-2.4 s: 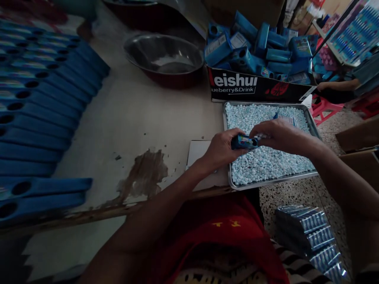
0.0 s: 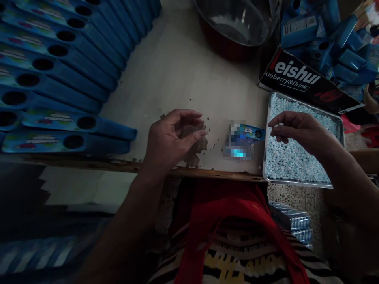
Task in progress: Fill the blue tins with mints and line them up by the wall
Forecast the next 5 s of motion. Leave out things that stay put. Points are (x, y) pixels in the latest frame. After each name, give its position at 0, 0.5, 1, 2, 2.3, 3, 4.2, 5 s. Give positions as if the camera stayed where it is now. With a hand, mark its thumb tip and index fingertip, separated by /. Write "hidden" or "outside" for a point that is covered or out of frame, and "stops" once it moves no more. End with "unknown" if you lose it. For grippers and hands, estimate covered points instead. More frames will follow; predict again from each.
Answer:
blue mint tin: (249, 134) (249, 134) (249, 134) (249, 134) (249, 134) (249, 134) (201, 95) hidden
left hand: (207, 132)/(201, 117) (219, 135)/(213, 121) (215, 137)/(213, 121) (219, 138)/(215, 125) (217, 137)/(214, 127) (218, 127)/(216, 118) (204, 109)/(211, 90) unknown
right hand: (268, 129)/(268, 127) (265, 130)/(261, 130) (266, 133)/(251, 132) (265, 125)/(263, 123) (258, 130)/(252, 115) (277, 83)/(272, 92) unknown

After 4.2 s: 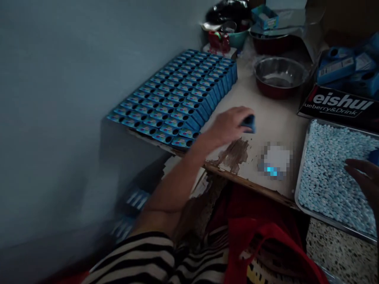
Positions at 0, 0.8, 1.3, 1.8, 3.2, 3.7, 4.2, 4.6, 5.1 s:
blue mint tin: (248, 123) hidden hidden hidden (202, 135) stops
blue mint tin: (335, 71) (335, 71) (335, 71) (310, 68) hidden (321, 137) (313, 142) (299, 132) (298, 136)
blue mint tin: (364, 84) (364, 84) (364, 84) outside (294, 170) (317, 155) (307, 153) (293, 145) (290, 149)
blue mint tin with label: (374, 157) (374, 157) (374, 157) (374, 157) (374, 157) (374, 157) (374, 157) outside outside

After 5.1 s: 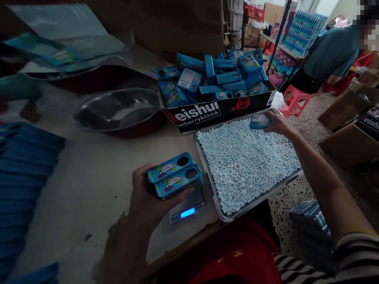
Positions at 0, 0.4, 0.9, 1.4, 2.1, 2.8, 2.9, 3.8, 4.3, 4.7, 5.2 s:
blue mint tin: (170, 168) (195, 134) (243, 144) (244, 136) (226, 144) (227, 145) (219, 142) (226, 146) (215, 137) (218, 146) (230, 150)
blue mint tin: (178, 181) (203, 148) (245, 154) (247, 150) (229, 154) (231, 156) (225, 152) (228, 156) (221, 147) (223, 158) (231, 159)
blue mint tin with label: (261, 121) (272, 122) stops
left hand: (191, 190)/(159, 167) (212, 150)/(200, 139) (251, 154)/(243, 146) (252, 153)/(242, 140) (237, 159)/(223, 149) (237, 159)/(224, 141) (231, 159)/(217, 144) (234, 161)/(219, 152) (230, 154)/(214, 138) (228, 162)/(216, 144) (236, 164)/(223, 154)
right hand: (264, 131)/(263, 113) (275, 133)/(279, 124) (261, 144)/(261, 141) (260, 131)/(250, 134) (251, 113)/(238, 120) (242, 136)/(246, 125) (233, 139)/(238, 127) (241, 111)/(233, 125) (250, 155)/(249, 148) (239, 146)/(242, 142) (234, 115)/(233, 126)

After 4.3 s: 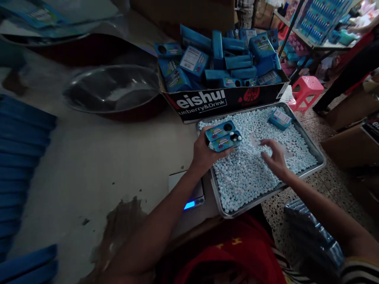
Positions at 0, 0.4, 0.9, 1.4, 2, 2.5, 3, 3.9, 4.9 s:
blue mint tin: (220, 130) (223, 141) (235, 145) (224, 132) (226, 153) (231, 146) (233, 147) (228, 145) (224, 152)
blue mint tin: (226, 142) (228, 153) (236, 155) (231, 142) (231, 165) (233, 159) (236, 161) (234, 155) (231, 165)
left hand: (235, 151)/(219, 131) (233, 159)/(221, 138) (240, 161)/(227, 149) (237, 150)/(223, 135) (234, 168)/(225, 148) (242, 164)/(227, 152) (243, 165)/(231, 149) (239, 162)/(226, 147) (235, 174)/(225, 147)
right hand: (256, 153)/(255, 144) (244, 141)/(247, 137) (245, 109)/(241, 121) (269, 117)/(256, 126) (243, 145)/(247, 145) (253, 116)/(249, 132) (253, 107)/(243, 129) (281, 132)/(286, 125) (273, 137)/(276, 133)

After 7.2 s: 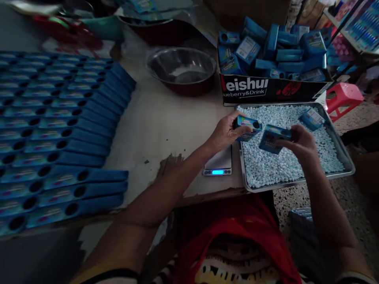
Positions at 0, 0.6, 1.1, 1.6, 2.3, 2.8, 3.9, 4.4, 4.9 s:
blue mint tin: (248, 126) (213, 151) (213, 153) (213, 153) (242, 145) (252, 141) (218, 149) stops
blue mint tin: (275, 138) (220, 119) (219, 122) stops
left hand: (257, 126)/(246, 122) (214, 154)/(212, 147) (196, 159)/(196, 144) (198, 159)/(190, 137) (249, 152)/(240, 139) (264, 148)/(254, 136) (183, 147)/(175, 143) (199, 147)/(191, 142) (212, 161)/(205, 132)
right hand: (274, 141)/(288, 131) (221, 121)/(229, 113) (239, 135)/(241, 125) (272, 139)/(276, 146) (273, 104)/(256, 114) (286, 106)/(269, 121) (261, 161)/(258, 153) (261, 150)/(262, 148) (227, 142)/(227, 140)

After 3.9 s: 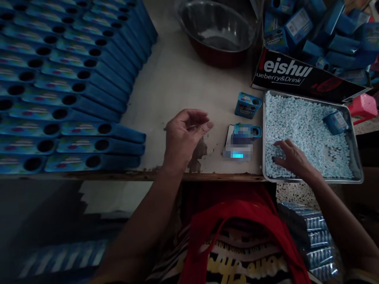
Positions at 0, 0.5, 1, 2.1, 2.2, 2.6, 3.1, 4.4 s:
left hand: (218, 122)/(207, 116) (236, 126)/(227, 120) (237, 144)/(236, 112) (231, 136)/(230, 117) (232, 138)/(230, 118) (235, 142)/(236, 116) (237, 140)/(238, 119) (252, 139)/(251, 134)
right hand: (277, 154)/(275, 146) (283, 144)/(283, 142) (265, 127)/(264, 126) (282, 141)/(281, 140) (282, 137)/(281, 136) (249, 128)/(252, 125) (254, 135)/(249, 123) (281, 106)/(277, 109)

